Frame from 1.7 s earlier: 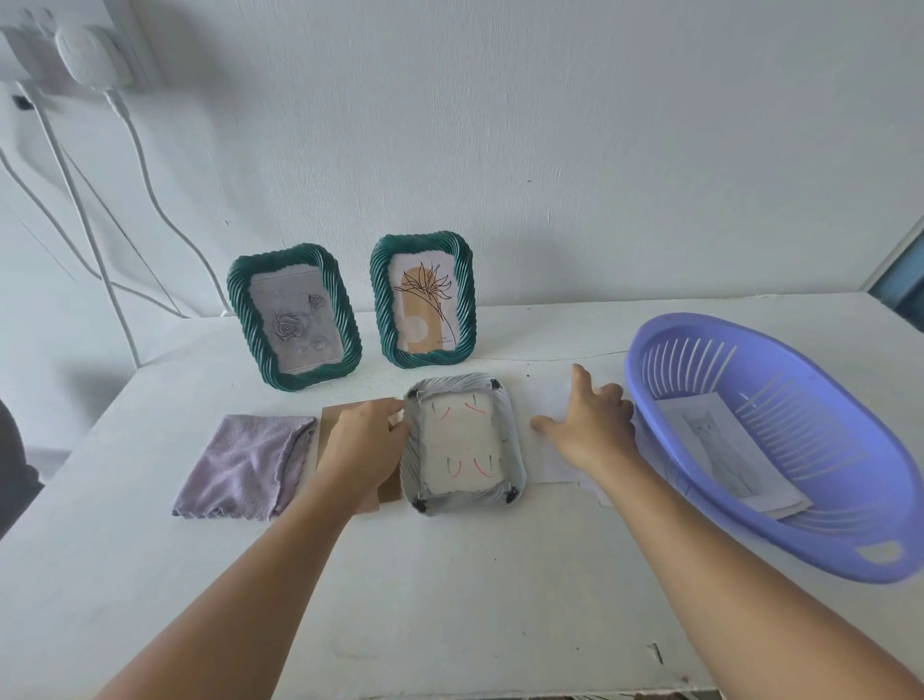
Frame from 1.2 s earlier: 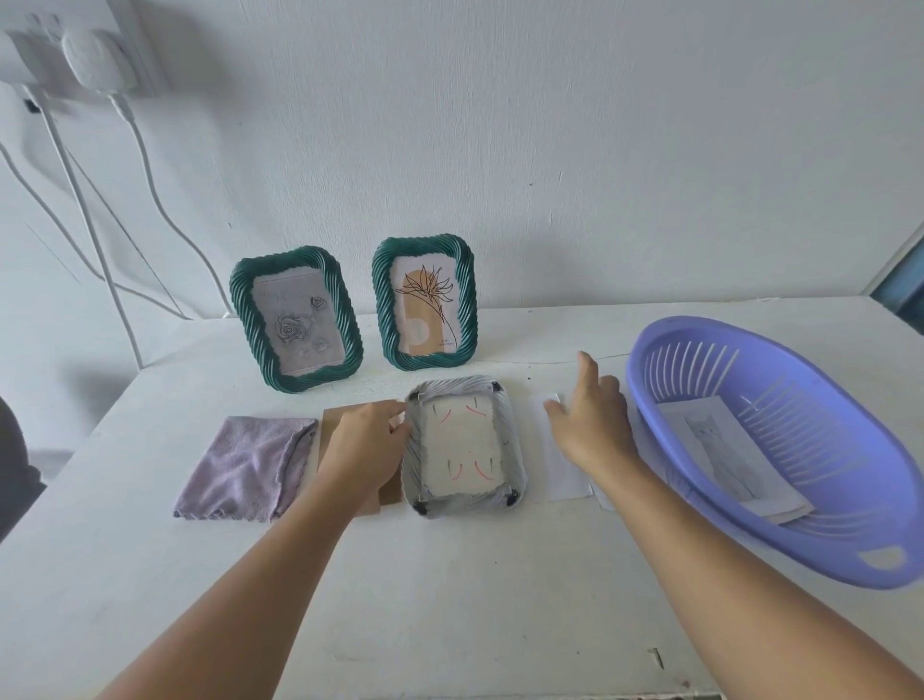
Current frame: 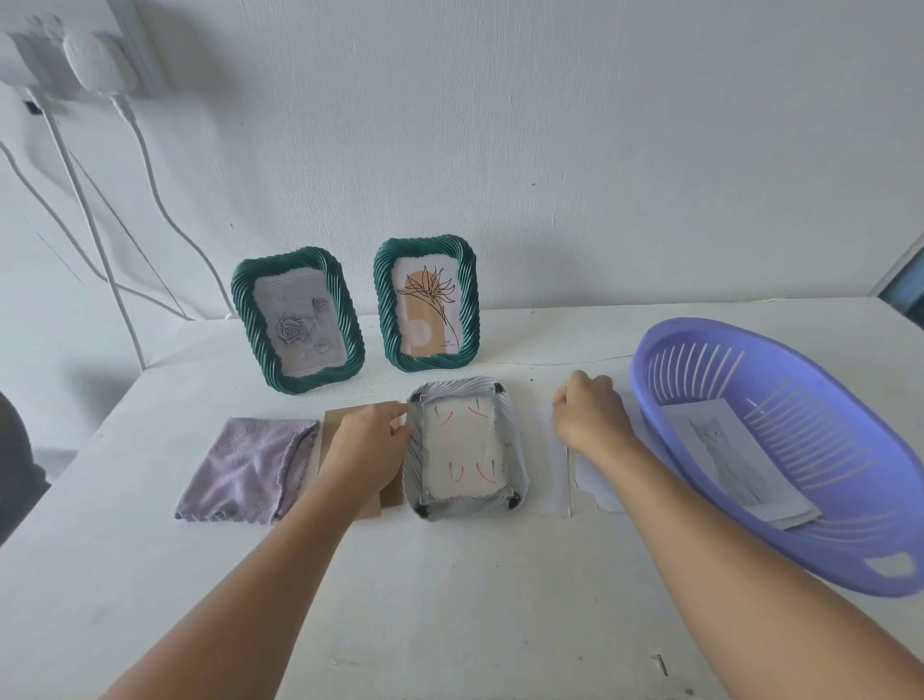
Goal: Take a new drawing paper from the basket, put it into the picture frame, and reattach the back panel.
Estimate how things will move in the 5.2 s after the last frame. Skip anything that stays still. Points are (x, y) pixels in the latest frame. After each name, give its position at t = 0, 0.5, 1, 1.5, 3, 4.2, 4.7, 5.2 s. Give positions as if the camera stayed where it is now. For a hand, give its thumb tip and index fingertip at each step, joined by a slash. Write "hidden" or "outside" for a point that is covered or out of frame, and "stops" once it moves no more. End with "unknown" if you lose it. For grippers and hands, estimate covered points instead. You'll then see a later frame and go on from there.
white drawing paper: (547, 462) (549, 462) (551, 383) (481, 394) (460, 442) (462, 444) (461, 444) (464, 452)
brown cardboard back panel: (360, 459) (360, 459) (360, 459) (360, 459) (360, 459) (360, 459) (363, 458) (361, 401)
left hand: (404, 417)/(410, 402) (403, 418)/(407, 408) (410, 409)/(401, 381) (461, 374)/(431, 330) (436, 431)/(438, 400) (423, 424)/(413, 400) (379, 437)/(360, 410) (376, 384)/(355, 340)
right hand: (566, 405)/(566, 399) (527, 437)/(556, 425) (551, 340)/(568, 303) (481, 358)/(528, 302) (487, 419)/(480, 379) (486, 428)/(485, 402) (487, 429)/(483, 405) (458, 384)/(455, 337)

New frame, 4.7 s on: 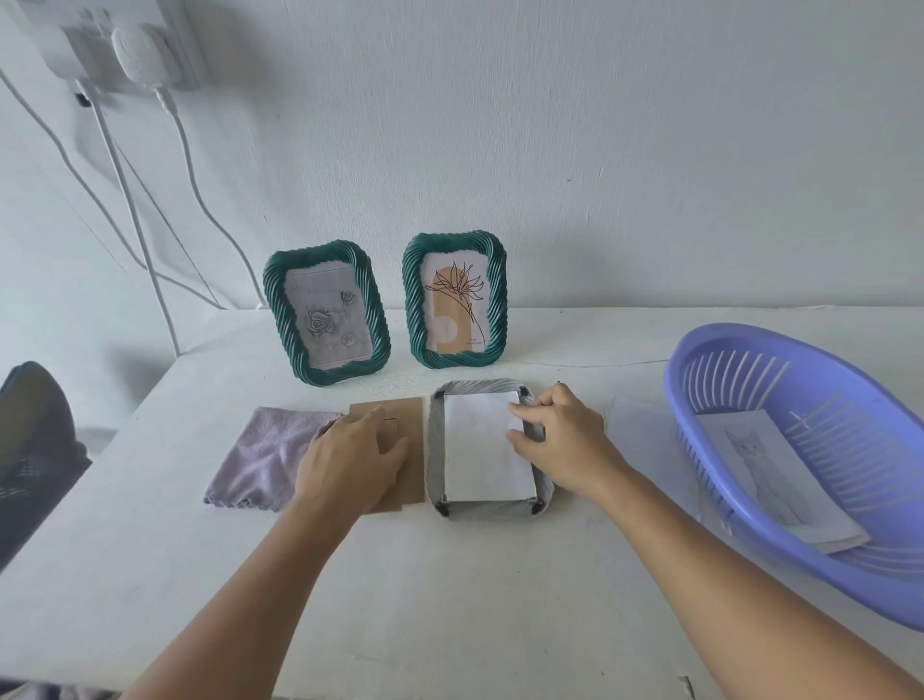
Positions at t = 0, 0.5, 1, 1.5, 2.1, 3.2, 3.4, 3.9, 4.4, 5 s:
brown cardboard back panel: (385, 453) (386, 396) (464, 389) (477, 412) (485, 438) (487, 449) stops
left hand: (402, 434)/(385, 405) (403, 380)/(383, 335) (432, 370)/(413, 324) (449, 405)/(435, 346) (460, 427)/(449, 374) (458, 433)/(452, 405) (456, 426)/(450, 404) (451, 410)/(438, 389) (456, 414)/(443, 389) (456, 416)/(443, 391)
right hand: (511, 430)/(508, 405) (484, 384)/(483, 335) (499, 388)/(510, 325) (511, 408)/(520, 346) (511, 428)/(518, 370) (513, 436)/(516, 396) (515, 430)/(519, 393) (521, 416)/(528, 381) stops

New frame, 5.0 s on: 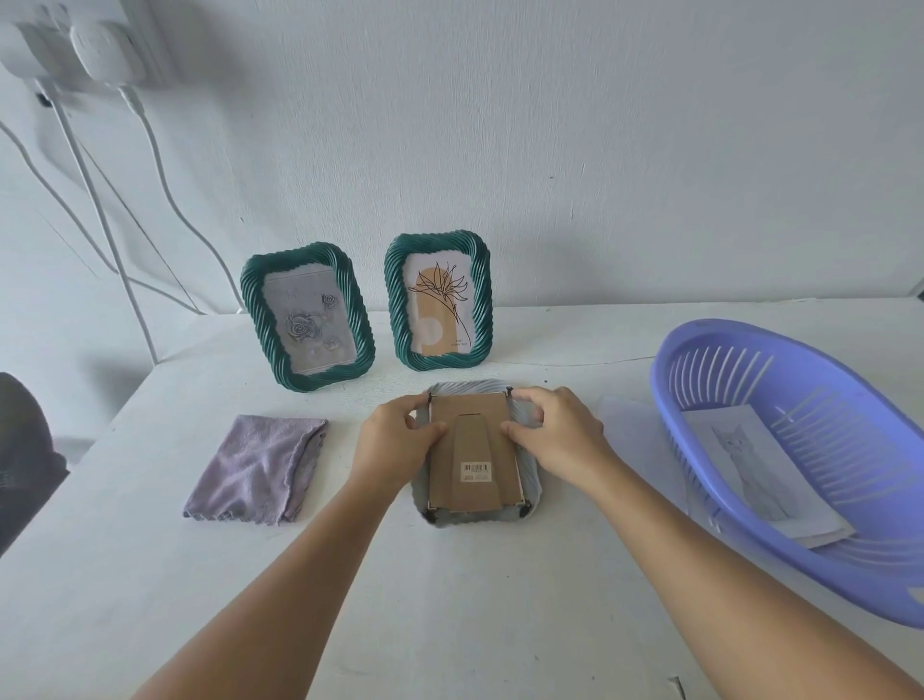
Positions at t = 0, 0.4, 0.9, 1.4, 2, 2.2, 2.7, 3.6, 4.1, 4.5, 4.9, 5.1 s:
left hand: (443, 419)/(429, 393) (443, 420)/(432, 394) (444, 421)/(429, 396) (443, 420)/(431, 397) (440, 524)/(442, 469) (440, 512)/(443, 468) (441, 505)/(440, 477) (463, 469)/(452, 419) stops
right hand: (504, 418)/(512, 387) (504, 419)/(512, 388) (504, 416)/(510, 388) (504, 415)/(505, 384) (463, 475)/(467, 422) (463, 474)/(467, 423) (461, 474)/(465, 424) (495, 499)/(482, 433) (503, 513)/(481, 444) (505, 510)/(483, 446) (505, 493)/(485, 454) (504, 478)/(485, 452)

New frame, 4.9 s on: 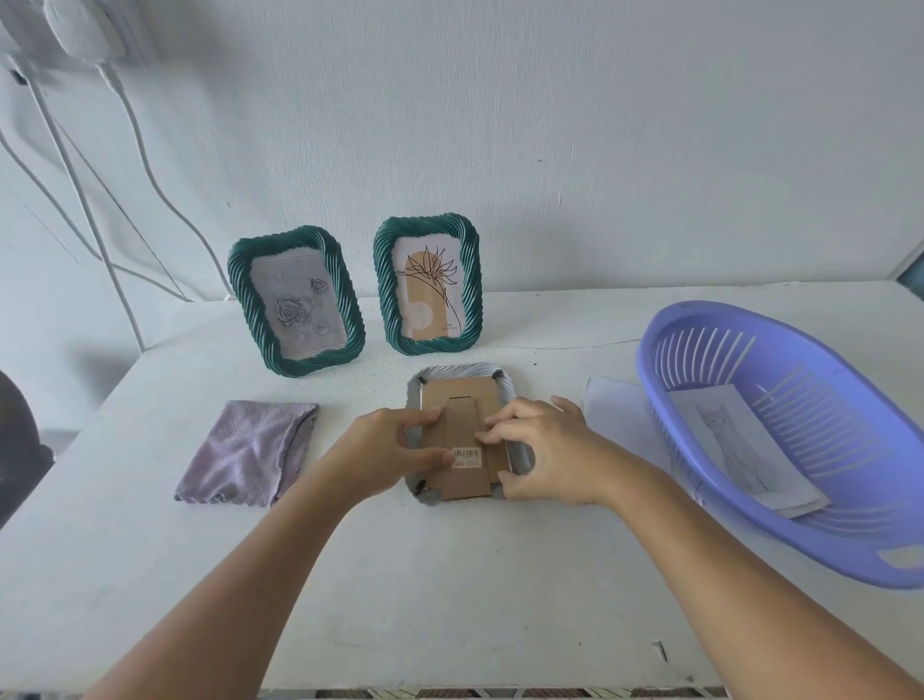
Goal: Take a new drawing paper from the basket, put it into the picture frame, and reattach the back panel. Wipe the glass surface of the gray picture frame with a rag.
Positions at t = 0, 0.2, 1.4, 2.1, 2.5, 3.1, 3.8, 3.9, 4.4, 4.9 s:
gray woven picture frame: (465, 433) (465, 433) (445, 372) (419, 369) (444, 411) (442, 423) (446, 443) stops
white drawing paper: hidden hidden hidden (419, 365) (441, 402) (439, 418) (441, 436) stops
brown cardboard back panel: (463, 436) (464, 436) (445, 378) hidden hidden hidden hidden hidden hidden hidden
light purple rag: (248, 452) (248, 452) (248, 452) (248, 452) (248, 452) (248, 452) (248, 452) (248, 452) (263, 447) (343, 431)
left hand: (453, 449)/(441, 404) (454, 450)/(440, 404) (440, 409)/(378, 323) (377, 351)/(397, 333) (388, 379)/(364, 328) (408, 411)/(375, 357) (347, 402)/(329, 368) (282, 400)/(268, 365) (240, 433)/(204, 383) (347, 410)/(356, 322)
right hand: (495, 472)/(475, 435) (494, 458)/(475, 433) (496, 386)/(504, 319) (439, 386)/(470, 302) (475, 381)/(489, 323) (464, 399)/(485, 338) (470, 415)/(487, 370) (471, 415)/(486, 370) (469, 415)/(485, 370) (387, 412)/(391, 335)

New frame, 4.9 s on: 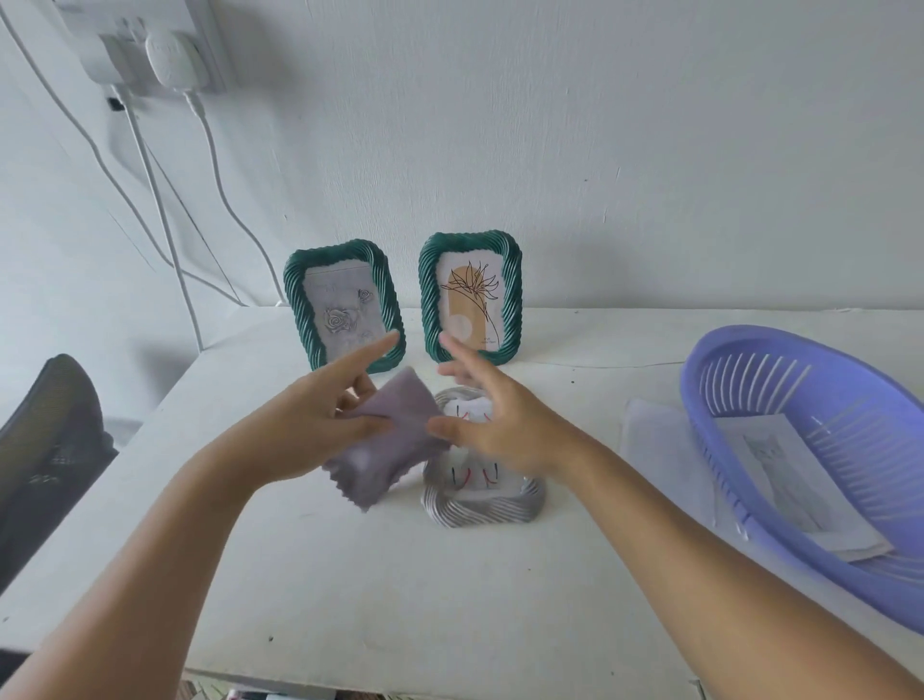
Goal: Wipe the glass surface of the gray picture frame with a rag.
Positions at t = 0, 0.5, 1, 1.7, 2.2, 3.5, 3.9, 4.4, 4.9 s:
light purple rag: (387, 437) (469, 441) (490, 447) (479, 441) (483, 431) (479, 418) (481, 425) (475, 416) (467, 412)
left hand: (390, 417)/(403, 333) (429, 437)/(419, 378) (455, 431)/(438, 382) (450, 510)/(431, 397) stops
right hand: (428, 422)/(435, 347) (479, 408)/(488, 354) (517, 425)/(532, 352) (485, 448)/(481, 427) (504, 434)/(488, 421) (492, 417)/(476, 406) (494, 426)/(474, 413) (486, 419)/(471, 406) (475, 416)/(465, 403)

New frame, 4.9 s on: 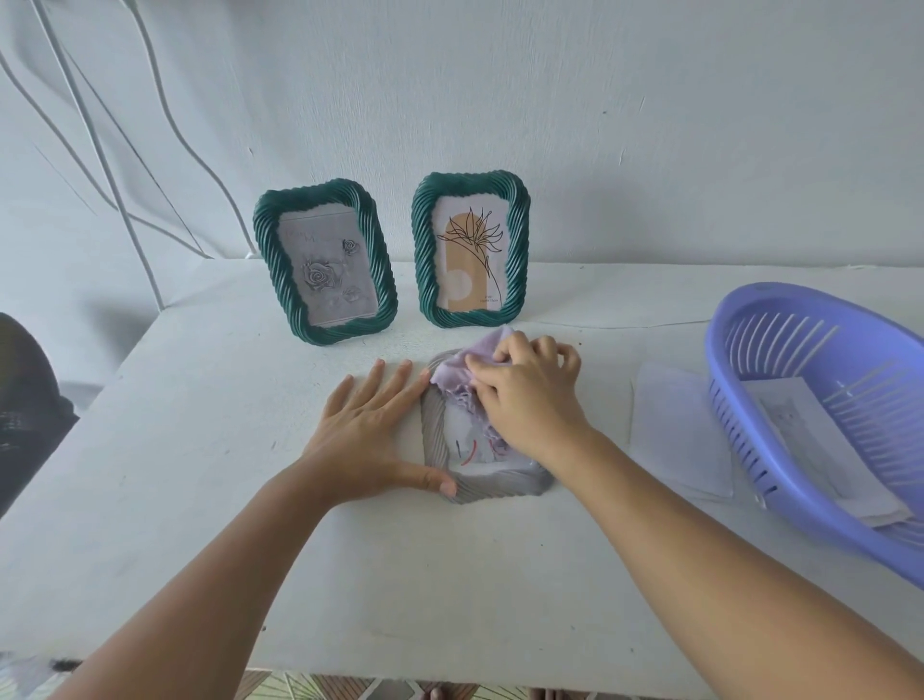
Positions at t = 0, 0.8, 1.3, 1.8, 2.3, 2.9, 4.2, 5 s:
light purple rag: (474, 380) (505, 387) (496, 385) (483, 410) (478, 429) (503, 444) (503, 448) (499, 452)
right hand: (478, 382)/(466, 368) (515, 383)/(509, 373) (503, 382)/(497, 368) (485, 416)/(469, 400) (476, 436)/(455, 422) (502, 439)/(476, 426) (494, 442)/(472, 433) (494, 450)/(470, 446)

